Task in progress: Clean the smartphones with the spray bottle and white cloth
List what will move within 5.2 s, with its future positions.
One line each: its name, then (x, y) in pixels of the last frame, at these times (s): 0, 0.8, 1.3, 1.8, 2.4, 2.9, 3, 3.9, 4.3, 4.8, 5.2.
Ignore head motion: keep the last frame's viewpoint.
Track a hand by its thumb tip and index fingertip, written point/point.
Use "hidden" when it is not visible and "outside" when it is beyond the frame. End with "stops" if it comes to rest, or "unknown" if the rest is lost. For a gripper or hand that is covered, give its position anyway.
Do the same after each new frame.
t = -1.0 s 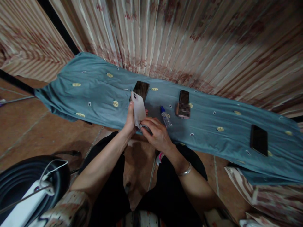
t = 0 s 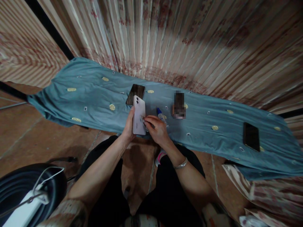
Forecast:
pale lavender smartphone: (139, 116) (142, 117) (145, 121) (146, 123) (146, 123) (145, 123) (146, 124) (142, 119) stops
small white cloth: (144, 122) (145, 117) (151, 113) (153, 111) (154, 109) (152, 109) (154, 110) (148, 113) (153, 110) (149, 112) (146, 113)
left hand: (133, 108)/(145, 109) (137, 108)/(145, 111) (142, 111)/(148, 115) (142, 114)/(150, 118) (143, 113)/(151, 118) (142, 114)/(149, 118) (142, 114)/(151, 119) (137, 110)/(145, 113) (141, 112)/(149, 116) (142, 111)/(146, 116) (140, 112)/(144, 112)
right hand: (145, 122)/(141, 120) (148, 119)/(143, 117) (153, 115)/(148, 109) (156, 112)/(151, 112) (156, 109)/(151, 109) (154, 111)/(149, 109) (155, 110)/(150, 108) (151, 113)/(145, 111) (155, 110)/(149, 109) (152, 113)/(146, 111) (149, 116)/(143, 113)

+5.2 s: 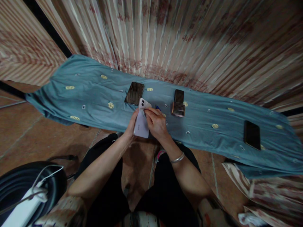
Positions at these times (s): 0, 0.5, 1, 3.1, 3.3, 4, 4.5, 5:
pale lavender smartphone: (142, 119) (143, 119) (144, 121) (138, 111) (135, 110) (131, 108) (137, 112) (142, 117)
small white cloth: (144, 112) (143, 112) (144, 111) (132, 125) (136, 124) (143, 125) (146, 118) (152, 110)
left hand: (138, 111)/(143, 110) (138, 112)/(145, 110) (140, 112)/(147, 110) (133, 107)/(142, 109) (126, 103)/(140, 107) (120, 102)/(134, 101) (127, 104)/(138, 105) (136, 107)/(145, 109)
right hand: (147, 114)/(141, 111) (146, 115)/(140, 112) (148, 115)/(141, 112) (134, 127)/(130, 125) (137, 127)/(133, 124) (143, 123)/(139, 120) (146, 119)/(142, 116) (153, 109)/(149, 108)

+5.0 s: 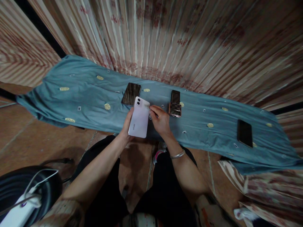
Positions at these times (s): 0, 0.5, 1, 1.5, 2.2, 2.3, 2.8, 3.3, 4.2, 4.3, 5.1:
pale lavender smartphone: (139, 118) (142, 121) (145, 124) (145, 125) (144, 124) (145, 124) (143, 123) (143, 122) (140, 120) stops
small white cloth: (150, 111) (151, 106) (150, 106) (149, 106) (149, 105) (149, 105) (150, 106) (149, 106) (146, 110) (147, 109) (142, 112)
left hand: (133, 108)/(142, 110) (137, 111)/(149, 115) (142, 114)/(151, 120) (142, 115)/(151, 120) (141, 115)/(150, 120) (142, 115)/(150, 120) (138, 112)/(148, 117) (139, 112)/(149, 116) (135, 111)/(145, 113) (135, 111)/(146, 113) (137, 112)/(144, 113)
right hand: (150, 110)/(146, 109) (154, 108)/(148, 106) (154, 108)/(148, 104) (154, 108)/(147, 103) (152, 108)/(147, 104) (152, 108)/(147, 104) (153, 108)/(148, 105) (152, 108)/(147, 106) (149, 110)/(144, 108) (149, 109)/(145, 108) (146, 114)/(140, 111)

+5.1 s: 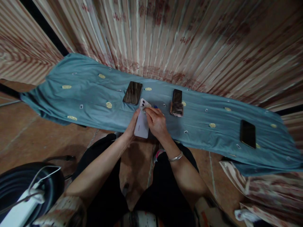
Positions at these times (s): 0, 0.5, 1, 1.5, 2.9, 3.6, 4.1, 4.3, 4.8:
pale lavender smartphone: (142, 119) (142, 116) (142, 117) (142, 116) (142, 119) (142, 117) (142, 112) (142, 111) (137, 109)
small white cloth: (143, 110) (146, 109) (143, 109) (142, 110) (142, 111) (139, 113) (134, 117) (134, 118) (129, 124)
left hand: (139, 110)/(146, 112) (137, 107)/(144, 110) (137, 108)/(144, 109) (138, 107)/(144, 108) (139, 111)/(145, 109) (138, 110)/(142, 109) (136, 108)/(140, 111) (137, 108)/(141, 112) (129, 103)/(140, 109)
right hand: (147, 113)/(142, 110) (148, 112)/(144, 110) (146, 112)/(141, 109) (145, 113)/(139, 110) (145, 114)/(140, 111) (143, 116)/(137, 113) (139, 121)/(133, 117) (139, 121)/(133, 118) (135, 127)/(128, 124)

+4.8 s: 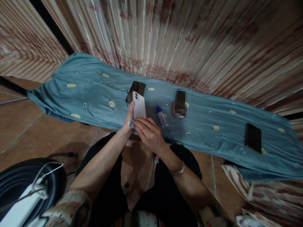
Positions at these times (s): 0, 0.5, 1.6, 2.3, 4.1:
pale lavender smartphone: (139, 109) (133, 107) (138, 111) (141, 113) (151, 118)
small white cloth: (131, 124) (138, 123) (142, 118) (146, 112) (159, 107)
left hand: (132, 103)/(143, 109) (123, 99)/(137, 102) (130, 101)/(142, 105) (134, 103)/(143, 108) (155, 117)/(151, 110)
right hand: (137, 127)/(130, 123) (141, 124)/(136, 122) (144, 121)/(140, 118) (149, 114)/(145, 113) (154, 109)/(156, 115)

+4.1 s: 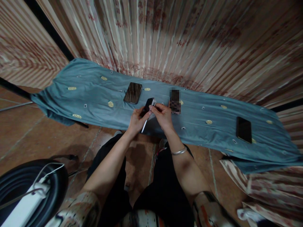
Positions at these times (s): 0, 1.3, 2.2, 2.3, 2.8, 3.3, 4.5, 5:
pale lavender smartphone: (147, 114) (142, 115) (139, 115) (139, 117) (141, 119) (138, 115) (137, 108) (135, 100)
small white cloth: (154, 103) (156, 108) (135, 114) (135, 113) (141, 104) (143, 104) (134, 106) (130, 110)
left hand: (151, 113)/(147, 107) (134, 108)/(143, 107) (135, 114)/(139, 114) (136, 114)/(140, 113) (138, 113)/(143, 113) (134, 111)/(140, 109) (135, 106)/(136, 104) (130, 99)/(135, 102)
right hand: (150, 106)/(151, 111) (155, 102)/(156, 105) (138, 118)/(131, 114) (139, 116)/(133, 112) (146, 107)/(140, 102) (146, 107)/(141, 102) (140, 111)/(131, 103) (134, 114)/(127, 109)

